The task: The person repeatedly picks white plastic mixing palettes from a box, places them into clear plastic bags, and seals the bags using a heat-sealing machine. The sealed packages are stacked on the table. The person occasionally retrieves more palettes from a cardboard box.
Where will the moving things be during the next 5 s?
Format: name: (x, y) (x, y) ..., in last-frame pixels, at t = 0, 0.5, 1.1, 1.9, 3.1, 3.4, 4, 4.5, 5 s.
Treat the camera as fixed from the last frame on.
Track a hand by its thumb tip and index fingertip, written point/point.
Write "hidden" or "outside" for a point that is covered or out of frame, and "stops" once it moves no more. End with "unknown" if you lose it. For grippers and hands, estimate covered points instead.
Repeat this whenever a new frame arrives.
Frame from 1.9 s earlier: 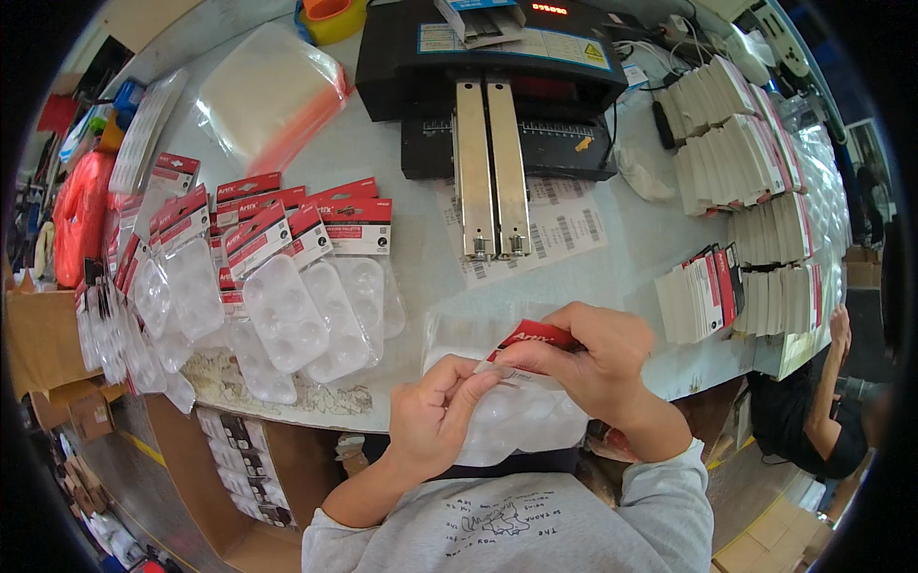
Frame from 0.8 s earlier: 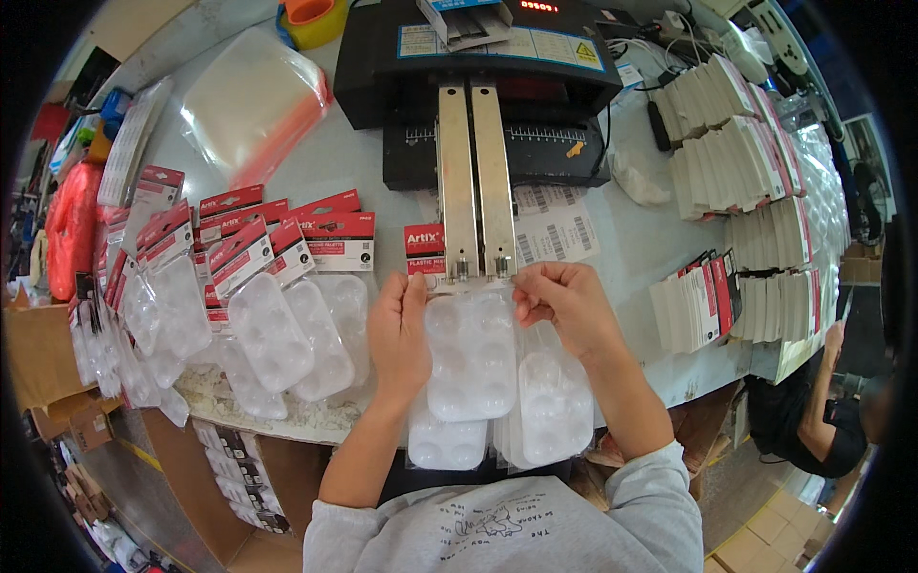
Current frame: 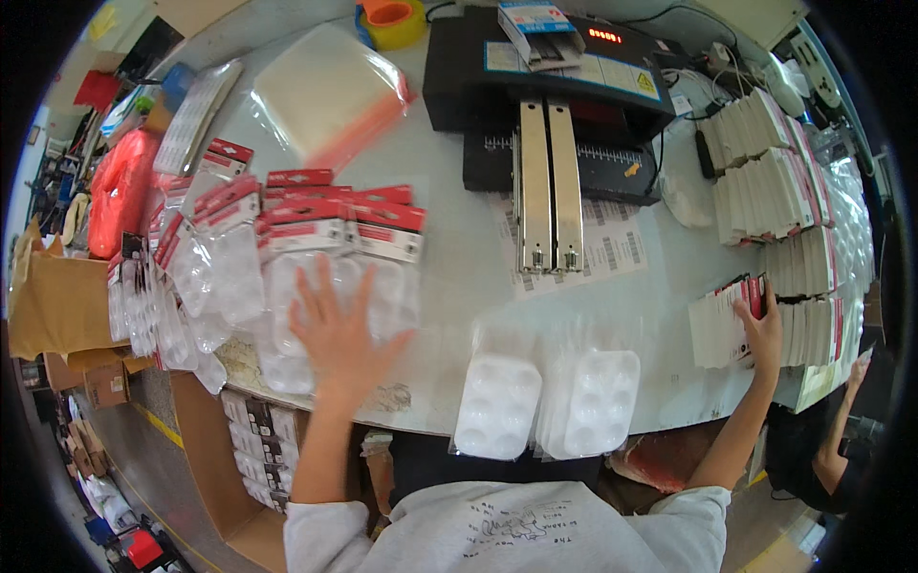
bagged white mixing palette: (297, 304) (270, 281) stops
red Artix header card: (303, 229) (283, 208) stops
bagged white mixing palette: (496, 407) (496, 407) (521, 420) (526, 409) (405, 330) stops
red Artix header card: (753, 298) (758, 302) (577, 338) (533, 322) (428, 255) stops
bagged white mixing palette: (601, 401) (601, 401) (601, 401) (601, 401) (623, 368) (546, 415) (531, 410) (526, 407) (528, 347)
red Artix header card: hidden hidden hidden hidden (754, 302) (755, 319) (580, 341) (533, 321) (517, 254)
left hand: (407, 332)/(369, 269) (399, 325)/(359, 292) (514, 380)/(518, 378) (479, 339)/(485, 354) (580, 316)/(567, 316) (516, 350)/(513, 349) (527, 371)/(529, 373) (483, 344)/(491, 356) (484, 273)/(485, 301)
right hand: (734, 301)/(763, 283) (738, 298)/(763, 288) (560, 365)/(575, 342) (583, 354)/(577, 364) (721, 306)/(767, 287) (716, 312)/(749, 302) (557, 361)/(585, 344) (591, 361)/(584, 364) (580, 281)/(573, 291)

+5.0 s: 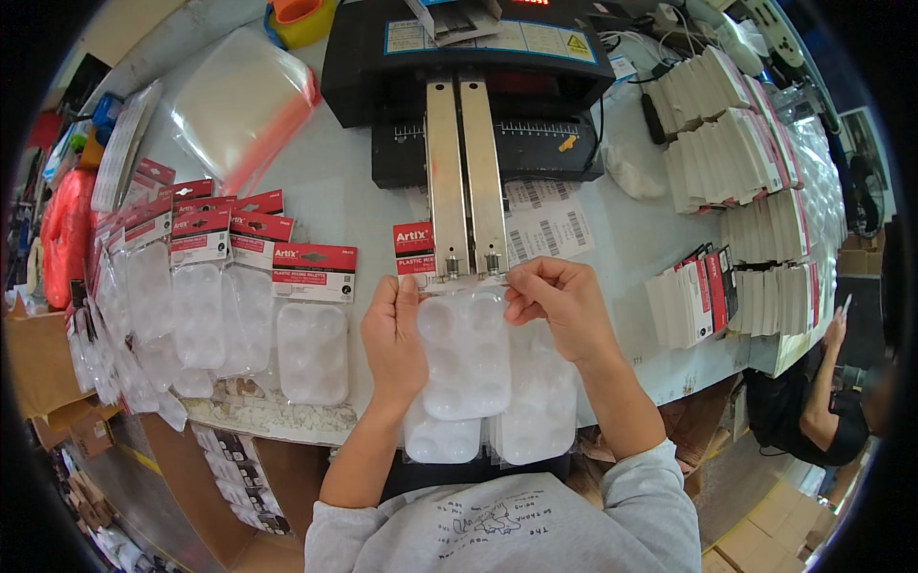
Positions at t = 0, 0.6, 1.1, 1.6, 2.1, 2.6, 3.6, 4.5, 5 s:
bagged white mixing palette: (465, 355) (298, 364) stops
red Artix header card: (445, 252) (283, 285) stops
bagged white mixing palette: (538, 405) (538, 405) (514, 406) (507, 403) (489, 427) (473, 420) (448, 362) (364, 365) (364, 365)
red Artix header card: hidden (711, 277) (719, 304) (603, 338) (521, 351) (479, 336) (428, 255) (363, 283) (363, 283)
bagged white mixing palette: hidden hidden hidden hidden hidden (523, 413) (523, 413) (497, 423) (477, 424)
red Artix header card: hidden hidden hidden hidden hidden hidden hidden (565, 342) (520, 350)
left hand: (408, 279)/(415, 308) (430, 344)/(400, 327) (489, 367)/(472, 367) (486, 397)/(467, 396) (476, 383)/(474, 387) (430, 365)/(445, 376) (381, 281)/(385, 297) (469, 376)/(468, 364) (460, 375)/(462, 371)
right hand: (518, 275)/(511, 286) (690, 283)/(730, 258) (680, 301)/(712, 279) (558, 374)/(569, 299) (505, 375)/(539, 349) (533, 345)/(540, 333) (588, 266)/(602, 253) (550, 363)/(569, 326) (511, 357)/(527, 331)

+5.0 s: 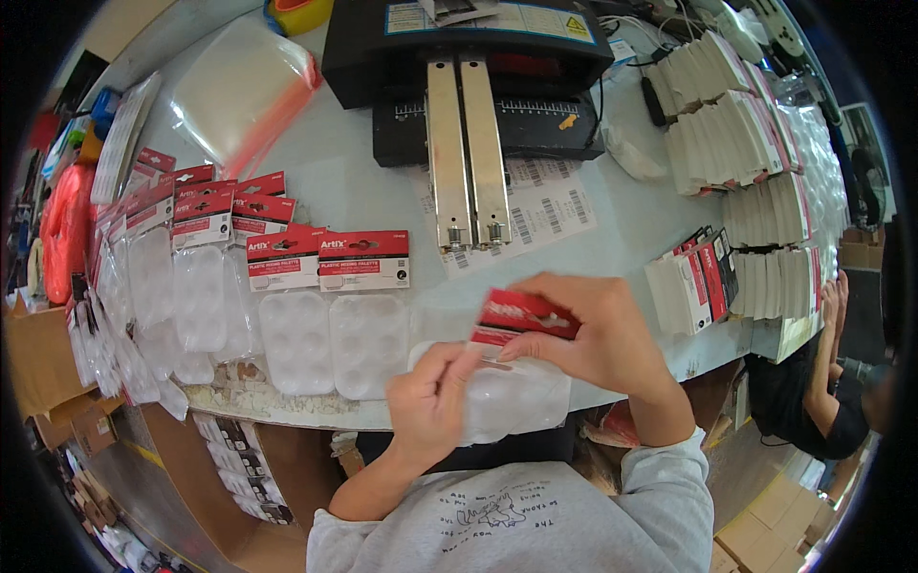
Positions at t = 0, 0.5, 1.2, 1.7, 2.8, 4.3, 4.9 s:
bagged white mixing palette: (480, 401) (466, 399) (354, 334) (286, 336) stops
red Artix header card: (524, 324) (472, 310) (336, 242) (270, 251) stops
strip of metal staples: hidden hidden hidden hidden hidden (434, 337) (480, 384)
metal staple tray: hidden hidden hidden hidden (458, 257) (462, 306) (462, 306)
metal staple tray: hidden hidden hidden hidden (492, 252) (496, 295) (496, 295)
left hand: (464, 352)/(465, 349) (411, 338)/(419, 341) (317, 269)/(315, 273) (417, 349)/(401, 345) (451, 274)/(451, 272) (425, 371)/(406, 347) (450, 385)/(445, 365)
right hand: (515, 331)/(531, 305) (535, 343)/(529, 348) (655, 251)/(697, 215) (686, 276)/(722, 251) (497, 261)/(506, 247) (502, 336)/(491, 308) (505, 387)/(513, 378)

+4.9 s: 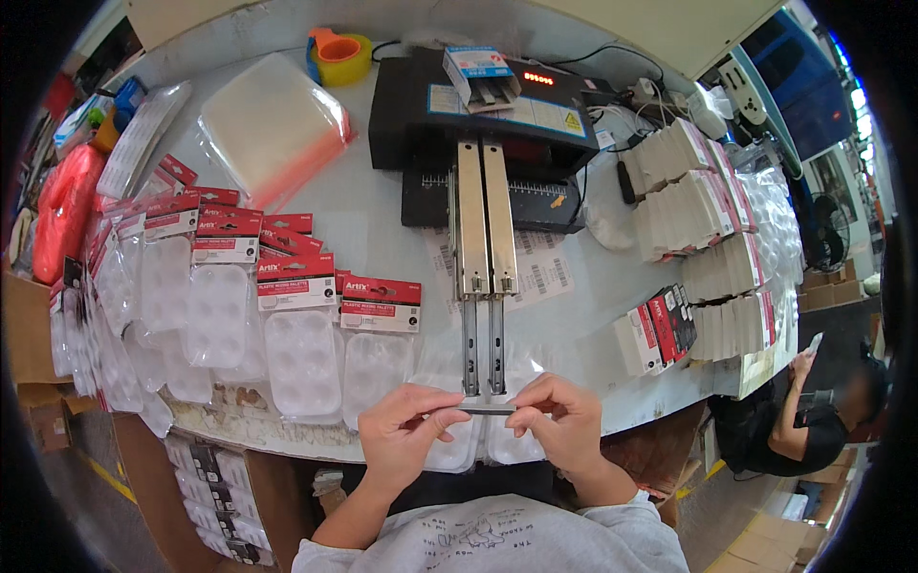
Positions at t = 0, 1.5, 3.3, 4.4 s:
bagged white mixing palette: (449, 430) (449, 430) (465, 427) (478, 421)
red Artix header card: hidden hidden (653, 326) (496, 362)
strip of metal staples: (485, 411) (471, 370) hidden hidden
left hand: (458, 413)/(455, 394) (479, 404)/(452, 368) (428, 375)/(427, 374) (451, 384)/(453, 389)
right hand: (506, 413)/(512, 406) (481, 377)/(484, 350) (636, 336)/(677, 303) (521, 378)/(528, 372)

